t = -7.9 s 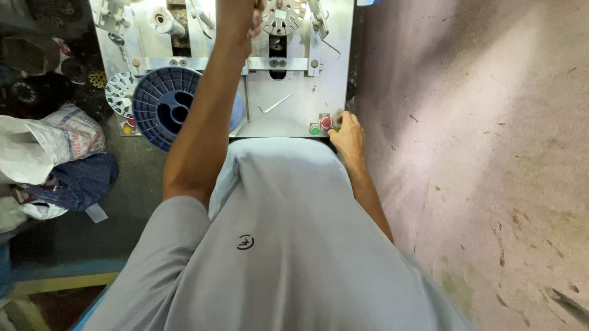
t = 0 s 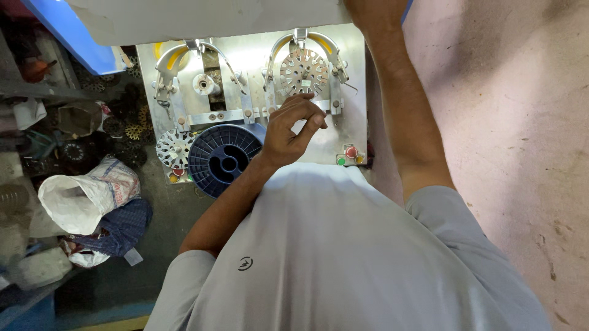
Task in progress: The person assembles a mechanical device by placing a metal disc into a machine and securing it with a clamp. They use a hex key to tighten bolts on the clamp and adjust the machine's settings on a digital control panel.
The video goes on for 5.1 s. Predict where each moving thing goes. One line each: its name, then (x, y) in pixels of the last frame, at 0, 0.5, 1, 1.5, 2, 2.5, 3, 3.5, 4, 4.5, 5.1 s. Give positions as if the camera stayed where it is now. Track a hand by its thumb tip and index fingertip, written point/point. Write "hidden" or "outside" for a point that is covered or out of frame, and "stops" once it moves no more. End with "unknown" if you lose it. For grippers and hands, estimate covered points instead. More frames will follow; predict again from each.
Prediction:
left hand: (321, 114)/(321, 121) (322, 114)/(323, 120) (322, 111)/(322, 118) (329, 98)/(330, 107) (325, 97)/(326, 107) (325, 99)/(326, 108) (324, 99)/(325, 108) (326, 98)/(325, 107) (327, 101)/(326, 110) stops

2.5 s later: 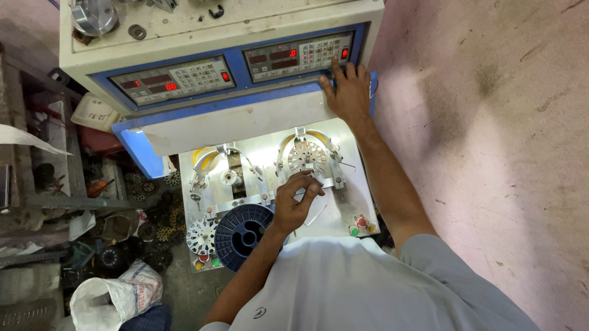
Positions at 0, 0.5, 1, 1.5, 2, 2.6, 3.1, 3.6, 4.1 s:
right hand: (321, 79)/(336, 56) (323, 75)/(339, 47) (324, 74)/(334, 57) (319, 79)/(322, 53) (321, 78)/(331, 51) (318, 82)/(321, 61) (317, 82)/(322, 62) (315, 80)/(318, 61) (318, 84)/(331, 59)

